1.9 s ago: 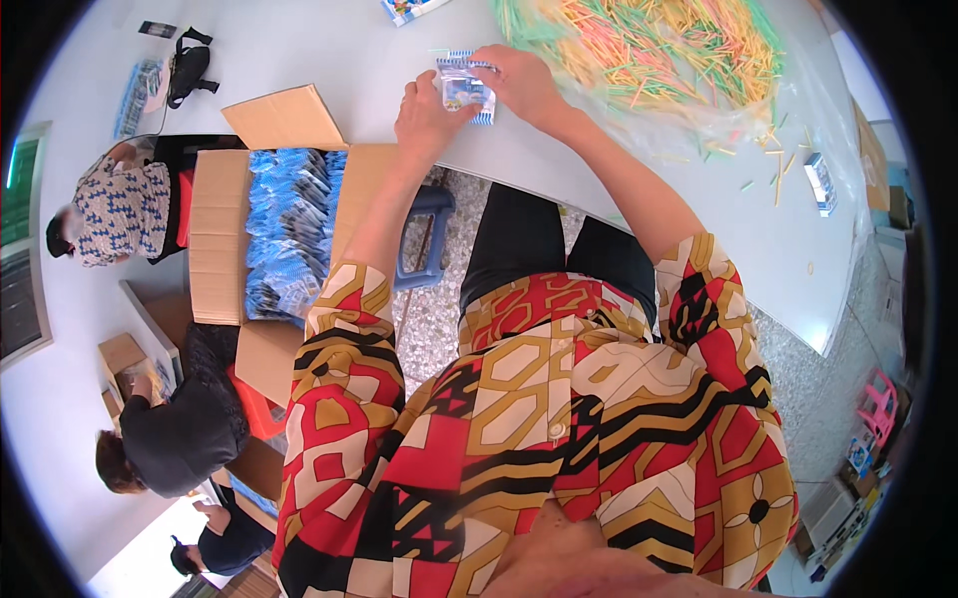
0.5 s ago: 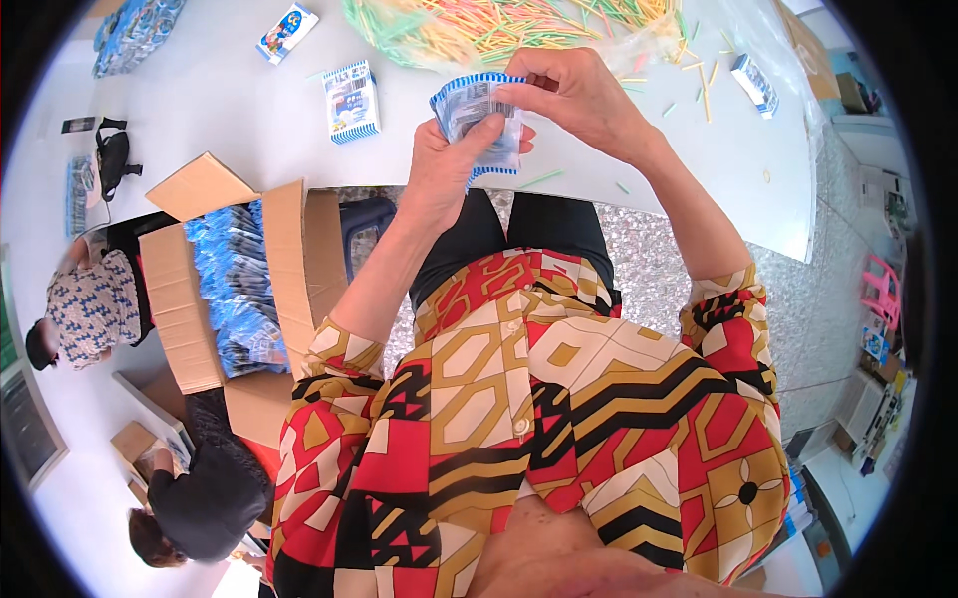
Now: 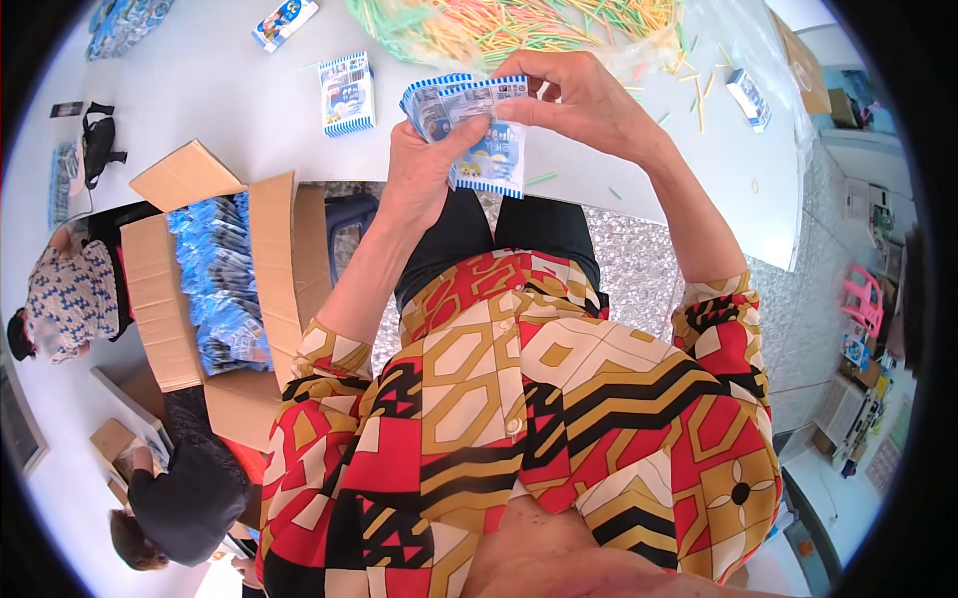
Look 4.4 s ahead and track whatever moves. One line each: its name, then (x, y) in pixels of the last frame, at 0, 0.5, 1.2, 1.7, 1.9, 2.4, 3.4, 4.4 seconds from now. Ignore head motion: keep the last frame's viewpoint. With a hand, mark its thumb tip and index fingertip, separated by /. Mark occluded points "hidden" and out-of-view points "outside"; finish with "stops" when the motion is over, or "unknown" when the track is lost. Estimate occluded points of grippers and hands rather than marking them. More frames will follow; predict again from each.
stack of empty blue-and-white pouches: (440, 114) (448, 124) (454, 141) (436, 143) (433, 148) (432, 148) (439, 149) (471, 118)
blue-and-white snack pouch: (488, 139) (504, 136) (495, 173) (483, 151) (481, 156) (481, 157) (491, 159) (527, 129)
bunch of colored candy sticks: hidden hidden hidden hidden hidden hidden (684, 9) (612, 63)
left hand: (482, 122)/(482, 102) (495, 138)/(492, 116) (491, 156)/(482, 134) (487, 154)/(473, 126) (483, 157)/(467, 129) (484, 160)/(468, 131) (490, 163)/(476, 131) (524, 138)/(516, 115)
right hand: (505, 100)/(500, 92) (506, 109)/(500, 98) (516, 152)/(505, 132) (571, 61)/(568, 53) (662, 16)/(661, 11) (664, 33)/(664, 19) (675, 11)/(678, 19) (611, 64)/(597, 51)

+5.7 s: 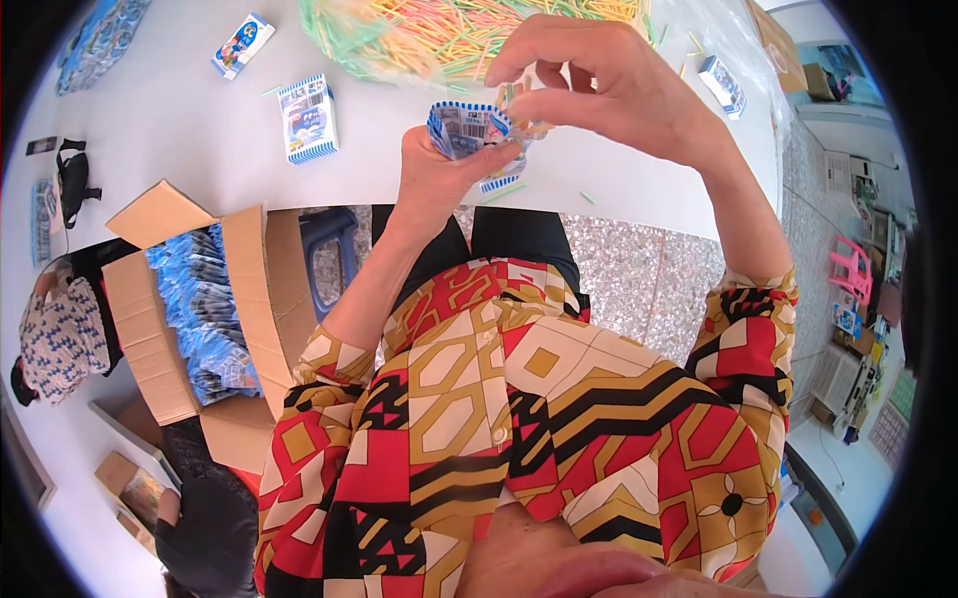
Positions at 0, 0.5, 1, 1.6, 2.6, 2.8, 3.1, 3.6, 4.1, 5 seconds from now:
stack of empty blue-and-white pouches: (461, 132) (466, 133) (439, 143) (446, 147) (448, 136) (444, 136) (447, 138) (440, 132) (440, 119) (446, 126)
blue-and-white snack pouch: (509, 147) (517, 139) (508, 152) (519, 157) (505, 144) (504, 149) (507, 152) (508, 149) (566, 82) (714, 122)
bunch of colored candy sticks: (522, 102) (517, 104) (489, 118) (499, 120) (500, 109) (496, 110) (501, 110) (497, 110) (542, 95) hidden
few green and yellow candy sticks: hidden hidden hidden hidden (571, 52) (557, 58) (562, 52) (520, 107) hidden hidden
left hand: (510, 148)/(502, 137) (507, 149)/(498, 139) (491, 157)/(483, 138) (495, 161)/(488, 138) (498, 149)/(494, 135) (496, 151)/(492, 137) (497, 152)/(492, 141) (499, 153)/(488, 132) (485, 133)/(486, 125) (461, 113)/(477, 115)
right hand: (525, 95)/(509, 83) (538, 126)/(529, 116) (615, 16)/(612, 13) (564, 11)/(579, 11) (554, 57)/(547, 44) (553, 97)/(541, 83) (549, 84)/(542, 71) (564, 65)/(542, 52) (598, 88)/(584, 71) (726, 117)/(721, 110)

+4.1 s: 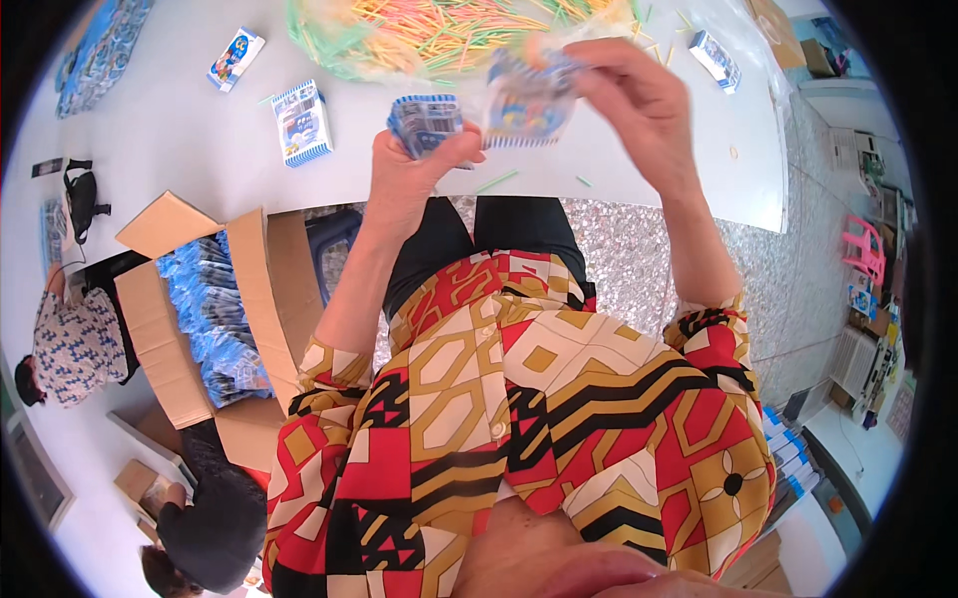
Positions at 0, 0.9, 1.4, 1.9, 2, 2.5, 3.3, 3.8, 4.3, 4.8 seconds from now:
stack of empty blue-and-white pouches: (427, 124) (433, 131) (442, 114) (427, 126) (420, 128) (401, 124) (418, 134) stops
blue-and-white snack pouch: (528, 99) (705, 104) (711, 105) (723, 108) stops
blue-and-white snack pouch: hidden hidden hidden (454, 131) (451, 137) (444, 132) (466, 138) (467, 131) (471, 136) (474, 138)
left hand: (471, 136)/(473, 126) (447, 117)/(463, 116) (469, 113)/(475, 110) (462, 127)/(464, 113) (456, 138)/(462, 119) (453, 134)/(447, 115) (466, 144)/(459, 122) (467, 146)/(456, 119) stops
right hand: (580, 85)/(564, 68) (723, 99)/(718, 93) (687, 62)/(692, 49) (470, 114)/(472, 106) (476, 107)/(476, 95) (480, 131)/(467, 110) (490, 140)/(478, 133) outside (615, 3)/outside (616, 4)/outside

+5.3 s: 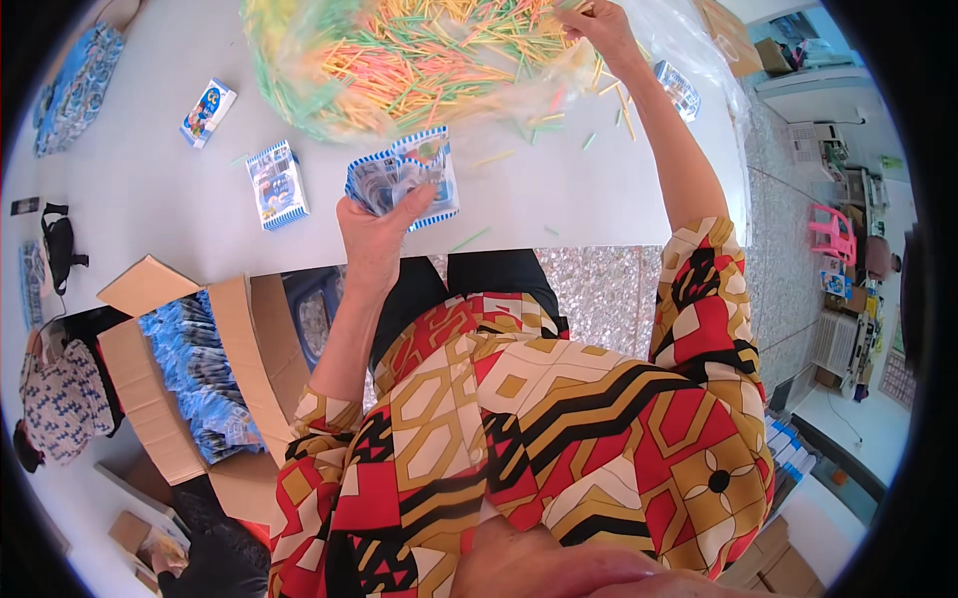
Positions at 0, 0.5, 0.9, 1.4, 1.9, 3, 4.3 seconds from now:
stack of empty blue-and-white pouches: (377, 184) (372, 177) (390, 166) (392, 167) (388, 171) hidden (402, 155)
bunch of colored candy sticks: (575, 15) (521, 41) (512, 55) (471, 153) (474, 114) (473, 123) (444, 127)
left hand: (427, 191)/(414, 167) (423, 180)/(412, 159) (438, 173)/(429, 153) stops
right hand: (560, 12)/(567, 24) (513, 49)/(512, 42) (506, 62)/(506, 45) (469, 156)/(451, 145) (467, 132)/(455, 115) (458, 135)/(447, 115) (435, 110)/(394, 86)

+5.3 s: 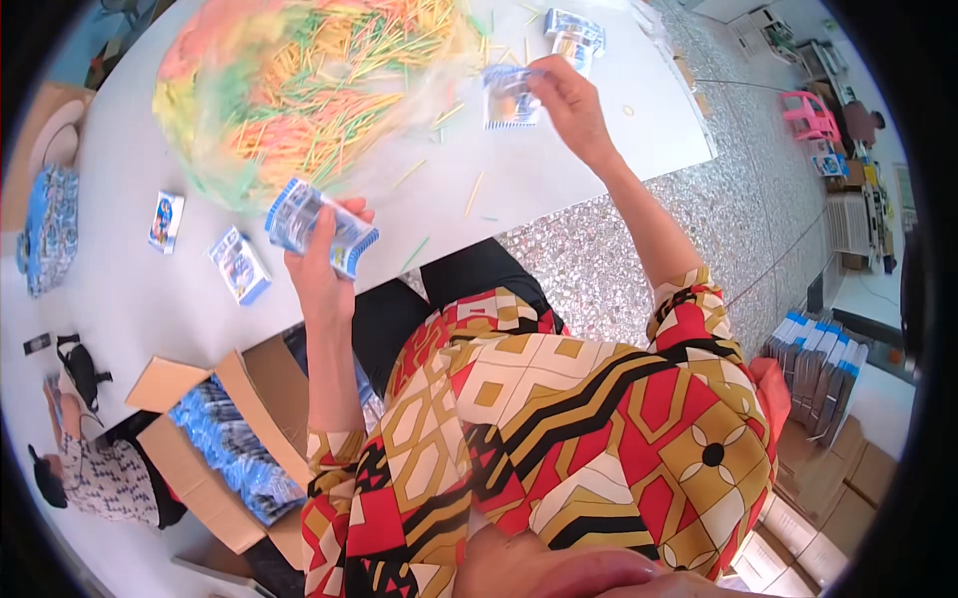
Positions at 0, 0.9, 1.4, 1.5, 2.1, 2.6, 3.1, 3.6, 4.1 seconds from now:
stack of empty blue-and-white pouches: (319, 229) (332, 214) (323, 221) (320, 224) (300, 231) (280, 259) (287, 256) (295, 250) (299, 245)
blue-and-white snack pouch: hidden hidden (365, 225) (363, 226) (347, 221) (324, 244) (328, 241) (338, 238) (342, 233)
left hand: (324, 210)/(330, 199) (358, 209)/(357, 195) (360, 225)/(358, 207) (366, 228)/(359, 208) (353, 230)/(330, 211) (326, 250)/(303, 238) (333, 248)/(313, 230) (340, 243)/(322, 225) (347, 240)/(328, 222)
right hand: (532, 83)/(528, 74) (380, 178)/(366, 162) (357, 191)/(352, 183) (360, 192)/(351, 182) (490, 182)/(474, 176) (413, 124)/(410, 119) (403, 86)/(398, 77) (393, 94)/(396, 86) (403, 85)/(412, 73)

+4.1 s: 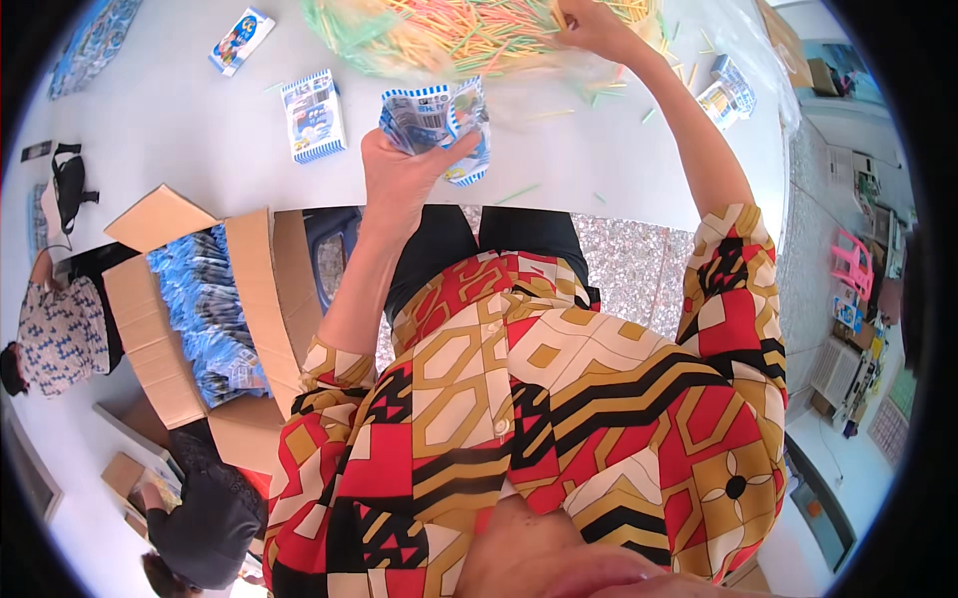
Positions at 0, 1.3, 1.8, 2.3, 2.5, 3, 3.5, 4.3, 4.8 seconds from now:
stack of empty blue-and-white pouches: (415, 121) (438, 110) (430, 110) (396, 112) (383, 110) (402, 105) (429, 125) (437, 140) (426, 142)
blue-and-white snack pouch: (469, 132) (489, 132) (485, 138) (515, 72) (525, 74) (503, 111) (495, 123) (487, 133) (478, 129)
bunch of colored candy sticks: (560, 15) (494, 79) (487, 87) (505, 84) (502, 97) (497, 123) (498, 139) (493, 123) (482, 140)
left hand: (472, 140)/(458, 114) (491, 139)/(478, 107) (490, 137)/(475, 102) (440, 120)/(438, 110) (423, 105)/(425, 107) (446, 113)/(442, 108) (490, 145)/(484, 111) (485, 149)/(478, 135) (473, 150)/(467, 135)
right hand: (558, 34)/(571, 29) (493, 74)/(480, 68) (522, 87)/(506, 78) (587, 60)/(573, 47) (560, 67)/(550, 58) (551, 75)/(536, 72) (518, 81)/(504, 75) (524, 136)/(528, 125) (542, 32)/(539, 20)

